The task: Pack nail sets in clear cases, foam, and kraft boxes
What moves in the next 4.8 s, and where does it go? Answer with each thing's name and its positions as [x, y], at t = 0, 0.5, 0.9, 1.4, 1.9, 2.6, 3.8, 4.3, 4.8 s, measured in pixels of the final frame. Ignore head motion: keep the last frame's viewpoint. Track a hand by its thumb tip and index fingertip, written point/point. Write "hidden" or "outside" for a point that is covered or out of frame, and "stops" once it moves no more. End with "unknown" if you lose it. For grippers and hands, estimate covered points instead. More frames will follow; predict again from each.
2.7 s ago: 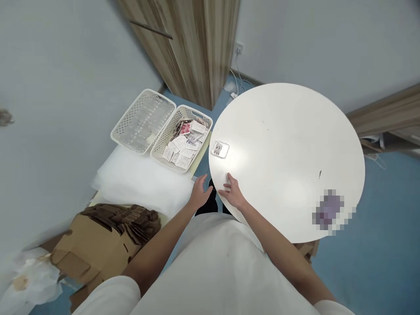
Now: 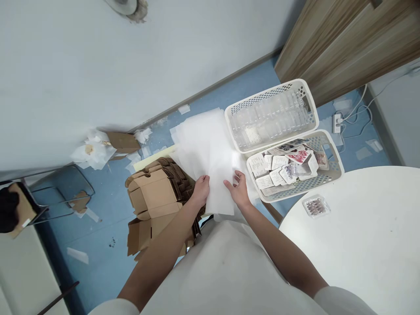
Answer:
white foam sheet: [217, 166] [222, 178] [238, 199] [272, 223] [289, 258] [300, 235] [291, 227] stops
left hand: [209, 176]/[212, 179] [216, 194]/[210, 182] [220, 232]/[217, 209] [250, 260]/[241, 223] [295, 288]/[301, 264] [312, 269]/[315, 253] [295, 286]/[306, 275] [296, 283]/[308, 273] [302, 273]/[313, 261]
right hand: [226, 182]/[236, 171] [241, 193]/[233, 179] [250, 231]/[241, 215] outside outside [324, 299]/[345, 299] [300, 297]/[316, 284] [304, 299]/[318, 284] [310, 294]/[325, 283]

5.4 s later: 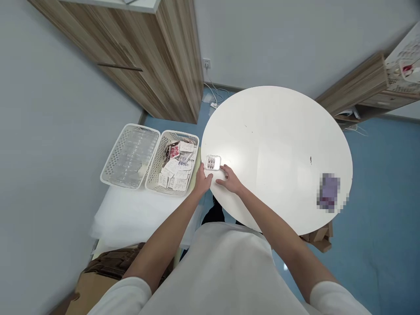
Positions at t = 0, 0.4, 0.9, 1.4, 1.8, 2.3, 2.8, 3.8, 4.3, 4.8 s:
clear case with nail set: [213, 163] [225, 169] [276, 195] [279, 197] [278, 201] [278, 201] [278, 201] [278, 209] [278, 209] [269, 223]
left hand: [210, 174]/[203, 163] [221, 180]/[217, 168] [267, 207]/[267, 194] [274, 211]/[271, 197] [269, 217]/[270, 207] [262, 219]/[265, 215] [265, 223]/[267, 214] [261, 203]/[264, 200] [271, 219]/[273, 208] [264, 231]/[264, 220]
right hand: [217, 182]/[220, 166] [226, 184]/[229, 170] [284, 209]/[280, 197] [286, 211]/[281, 199] [280, 220]/[278, 211] [279, 219]/[276, 220] [284, 220]/[280, 219] [289, 213]/[285, 207] [281, 220]/[278, 212] [271, 230]/[271, 223]

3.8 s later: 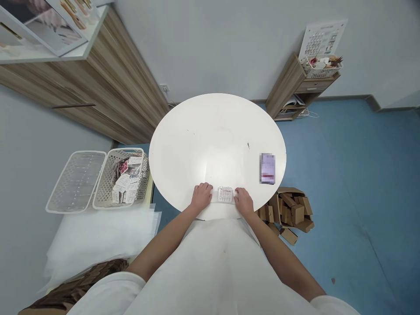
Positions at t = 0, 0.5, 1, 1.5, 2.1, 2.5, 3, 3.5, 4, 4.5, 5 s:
clear case with nail set: [225, 195] [225, 195] [217, 210] hidden hidden hidden hidden hidden hidden hidden hidden
white foam sheet: [224, 182] [225, 179] [220, 184] [219, 185] [220, 188] [219, 191] [218, 192] [218, 191] [216, 184] [216, 185] [221, 183]
left hand: [210, 194]/[213, 191] [220, 206]/[221, 196] [214, 219]/[213, 209] [211, 212]/[211, 207] [205, 190]/[204, 188] [203, 190]/[202, 182] [214, 206]/[216, 193] [215, 209]/[213, 201] [200, 193]/[197, 197] [198, 192]/[194, 195] [204, 195]/[205, 185]
right hand: [238, 197]/[235, 193] [233, 205]/[228, 199] [222, 217]/[222, 210] [220, 212]/[220, 207] [226, 190]/[222, 187] [232, 191]/[227, 186] [221, 206]/[219, 197] [221, 208]/[219, 202] [221, 189]/[221, 184] [230, 186]/[228, 181] [230, 190]/[238, 177]

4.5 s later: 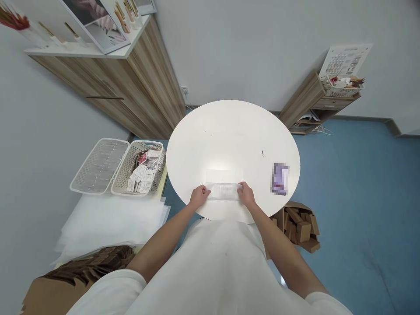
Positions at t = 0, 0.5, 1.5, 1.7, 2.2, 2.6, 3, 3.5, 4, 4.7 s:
left hand: [209, 192]/[205, 194] [215, 195]/[217, 186] [225, 210]/[234, 198] [225, 213]/[235, 202] [211, 205]/[204, 194] [210, 198]/[205, 196] [210, 202]/[207, 200] [215, 204]/[218, 203] [216, 208]/[220, 202] [217, 208]/[221, 199]
right hand: [240, 191]/[238, 186] [240, 195]/[249, 183] [234, 196]/[232, 193] [238, 197]/[236, 191] [228, 203]/[229, 190] [224, 204]/[226, 191] [223, 206]/[225, 192] [217, 206]/[217, 192] [221, 206]/[218, 191] [223, 210]/[218, 195]

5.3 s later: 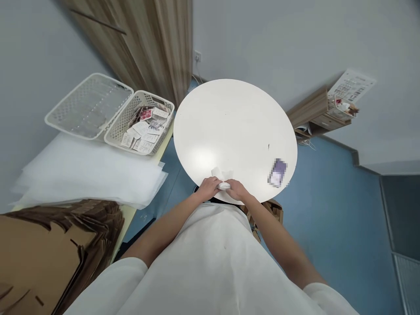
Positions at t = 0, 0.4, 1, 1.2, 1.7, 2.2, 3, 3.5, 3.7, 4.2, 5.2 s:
white foam sheet: [223, 181] [220, 176] [220, 175] [219, 175] [220, 176] [199, 155] [185, 134] stops
flat kraft box blank: [36, 262] [36, 262] [36, 262] [36, 262] [36, 262] [36, 262] [36, 262] [36, 262] [36, 262] [36, 262] outside
left hand: [221, 189]/[223, 185] [220, 181]/[217, 174] [217, 179]/[211, 174] [220, 180]/[215, 175] [218, 179]/[213, 172] [195, 159]/[192, 152] [179, 140]/[177, 132] unknown
right hand: [227, 190]/[223, 187] [226, 176]/[222, 171] [226, 183]/[229, 174] [227, 181]/[227, 174] [230, 180]/[229, 174] [202, 163]/[206, 155] [184, 142]/[192, 130] [190, 151]/[202, 144] [199, 165]/[208, 155] [212, 189]/[209, 179] [65, 305]/[48, 309]

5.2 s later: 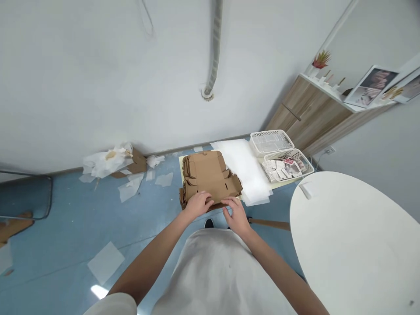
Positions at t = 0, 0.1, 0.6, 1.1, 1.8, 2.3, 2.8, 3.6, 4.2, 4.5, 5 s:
flat kraft box blank: [209, 177] [210, 179] [211, 177] [213, 179] [220, 177] [245, 183] [296, 223] [314, 250] [320, 254] [314, 252] [307, 247]
left hand: [214, 202]/[214, 200] [215, 203]/[214, 200] [206, 192]/[208, 193] [204, 206]/[208, 208] [192, 196]/[187, 180] [217, 187]/[216, 175] [294, 209]/[295, 203] [321, 230]/[317, 225] [314, 261]/[323, 250] [314, 262]/[327, 256] [322, 252]/[340, 251]
right hand: [226, 209]/[221, 202] [225, 211]/[219, 205] [213, 209]/[212, 204] unknown

